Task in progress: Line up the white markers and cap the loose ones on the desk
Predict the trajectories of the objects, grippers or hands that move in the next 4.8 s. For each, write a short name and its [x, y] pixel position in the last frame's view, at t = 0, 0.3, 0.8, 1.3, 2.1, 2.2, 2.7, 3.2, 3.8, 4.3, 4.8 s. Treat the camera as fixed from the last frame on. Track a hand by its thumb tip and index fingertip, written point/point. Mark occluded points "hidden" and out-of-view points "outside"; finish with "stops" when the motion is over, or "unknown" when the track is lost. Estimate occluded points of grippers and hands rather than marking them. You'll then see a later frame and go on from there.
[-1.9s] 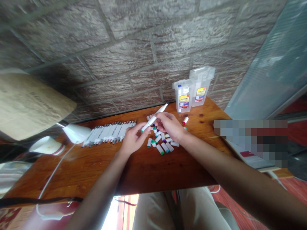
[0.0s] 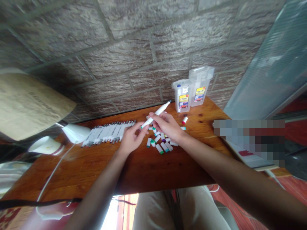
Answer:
left hand: [147, 129]/[149, 127] [146, 128]/[149, 131] [148, 129]/[149, 129] [148, 129]/[149, 126] [148, 129]/[149, 130] [148, 129]/[150, 130] [148, 129]/[150, 130] [147, 128]/[148, 133] [148, 129]/[149, 132] [150, 130]/[151, 132] [153, 133]/[150, 137]
right hand: [149, 112]/[150, 122] [149, 114]/[148, 122] [149, 114]/[151, 123] [150, 113]/[152, 123] [149, 113]/[153, 125] [149, 113]/[153, 124] [149, 113]/[152, 124] [148, 115]/[150, 124] [148, 117]/[149, 123] [148, 119]/[149, 124] [148, 115]/[148, 124]

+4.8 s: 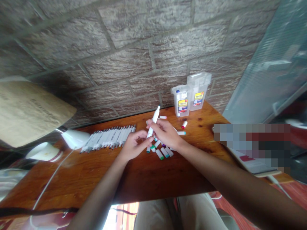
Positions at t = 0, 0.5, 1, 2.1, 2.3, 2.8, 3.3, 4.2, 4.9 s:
white marker with green cap: [153, 123] [152, 124] [155, 124] [155, 128] [155, 128] [155, 126] [154, 130] [155, 130] [154, 124]
right hand: [148, 122]/[148, 130] [145, 127]/[150, 135] [150, 118]/[151, 129] [155, 118]/[154, 124] [155, 118]/[155, 124] [154, 118]/[155, 125] [152, 121]/[152, 127] [152, 121]/[152, 127] [151, 118]/[150, 128]

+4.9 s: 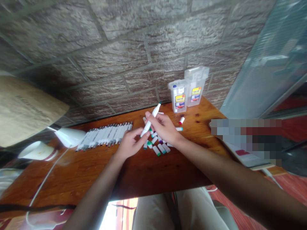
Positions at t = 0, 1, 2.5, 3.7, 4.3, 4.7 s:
white marker with green cap: [151, 120] [148, 122] [146, 126] [146, 129] stops
right hand: [147, 114]/[147, 125] [142, 122]/[148, 132] [137, 129]/[149, 135] [138, 133]/[145, 135] [138, 133]/[146, 136] [139, 136]/[145, 137]

